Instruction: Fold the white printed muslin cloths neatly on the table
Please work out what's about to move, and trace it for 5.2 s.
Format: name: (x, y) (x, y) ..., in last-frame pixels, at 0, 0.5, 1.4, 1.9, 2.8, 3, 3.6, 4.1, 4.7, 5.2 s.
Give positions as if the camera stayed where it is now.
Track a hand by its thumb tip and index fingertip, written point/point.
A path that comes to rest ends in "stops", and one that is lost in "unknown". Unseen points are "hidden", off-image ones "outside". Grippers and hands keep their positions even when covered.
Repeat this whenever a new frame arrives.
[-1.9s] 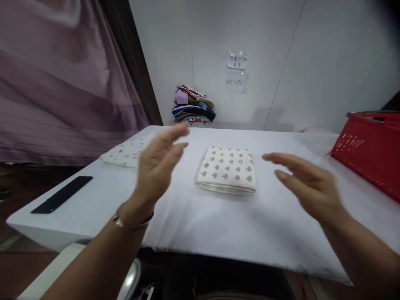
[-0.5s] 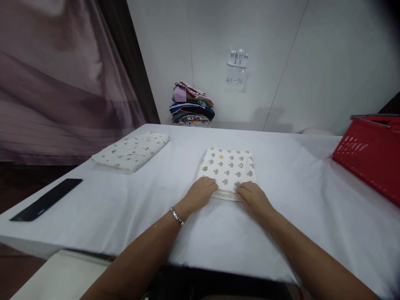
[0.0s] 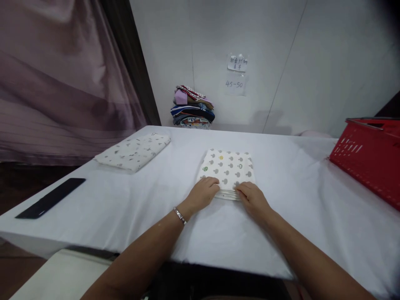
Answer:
left hand: (215, 189)/(219, 192) (215, 188)/(218, 192) (219, 195)/(219, 195) (203, 176)/(201, 175) (220, 197)/(219, 196) (218, 192)/(218, 196) (216, 189)/(215, 196) (212, 193)/(216, 195) (217, 199)/(218, 197) (217, 198)/(218, 198)

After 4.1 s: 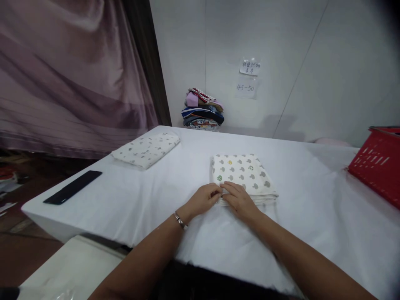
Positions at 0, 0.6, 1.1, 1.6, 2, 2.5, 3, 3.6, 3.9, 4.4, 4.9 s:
left hand: (219, 196)/(222, 198) (223, 202)/(224, 200) (223, 200)/(224, 201) (223, 201)/(224, 201) (225, 201)/(224, 203) (215, 181)/(216, 184) unknown
right hand: (227, 197)/(220, 198) (239, 201)/(229, 195) (281, 190)/(276, 191) (271, 190)/(275, 197) (256, 193)/(253, 179) (244, 195)/(240, 179) (235, 196)/(231, 184) (234, 197)/(230, 186) unknown

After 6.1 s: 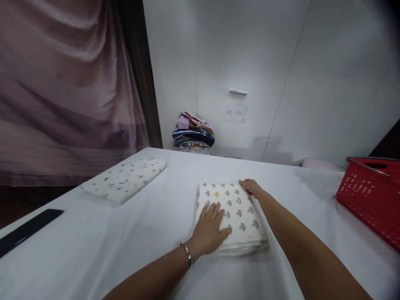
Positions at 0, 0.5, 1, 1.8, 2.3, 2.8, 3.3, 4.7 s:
white muslin cloth with mushroom print: (229, 215) (229, 215) (228, 215) (227, 213) (226, 214) (229, 214) (241, 224) (241, 214)
left hand: (230, 230)/(226, 212) (230, 230)/(226, 211) (230, 230)/(227, 212) (219, 196)/(214, 186) (212, 202)/(204, 191) unknown
right hand: (239, 181)/(241, 183) (235, 184)/(236, 179) (232, 203)/(236, 192) (233, 217)/(233, 203) (234, 218)/(234, 205) (253, 221)/(256, 203) (258, 210)/(254, 197) (242, 263)/(238, 234)

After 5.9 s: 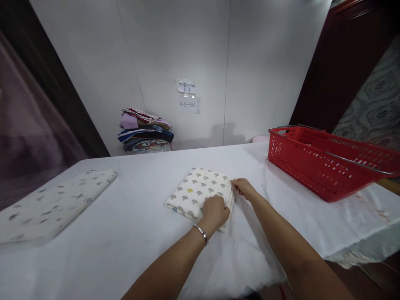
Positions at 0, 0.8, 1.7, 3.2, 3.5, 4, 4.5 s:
right hand: (231, 182)/(234, 185) (232, 186)/(235, 191) (233, 189)/(237, 194) (233, 180)/(237, 184) (234, 181)/(237, 186) (232, 182)/(235, 188) (233, 186)/(234, 188)

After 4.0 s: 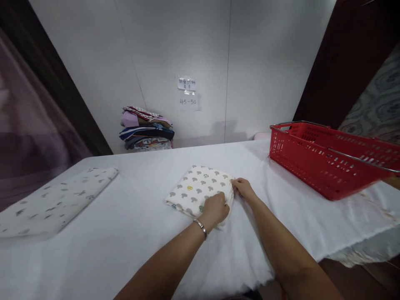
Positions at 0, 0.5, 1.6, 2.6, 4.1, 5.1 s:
white muslin cloth with mushroom print: (202, 193) (202, 192) (202, 192) (202, 196) (203, 196) (199, 205)
left hand: (224, 205)/(224, 201) (225, 202)/(225, 202) (229, 212)/(227, 210) (197, 188)/(192, 181) (191, 186)/(184, 180) (194, 186)/(190, 178)
right hand: (231, 180)/(235, 186) (232, 184)/(234, 186) (215, 196)/(215, 185) (209, 184)/(215, 174) (214, 201)/(220, 189) (194, 184)/(199, 174)

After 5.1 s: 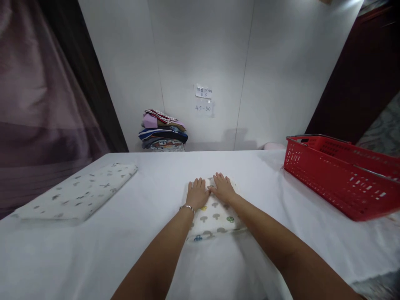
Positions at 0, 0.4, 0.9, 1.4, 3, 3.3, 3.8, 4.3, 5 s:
white muslin cloth with mushroom print: (214, 208) (214, 209) (216, 210) (214, 208) hidden (201, 198) stops
left hand: (209, 189)/(205, 180) (209, 190)/(205, 181) (210, 190)/(205, 181) (206, 196)/(200, 187) unknown

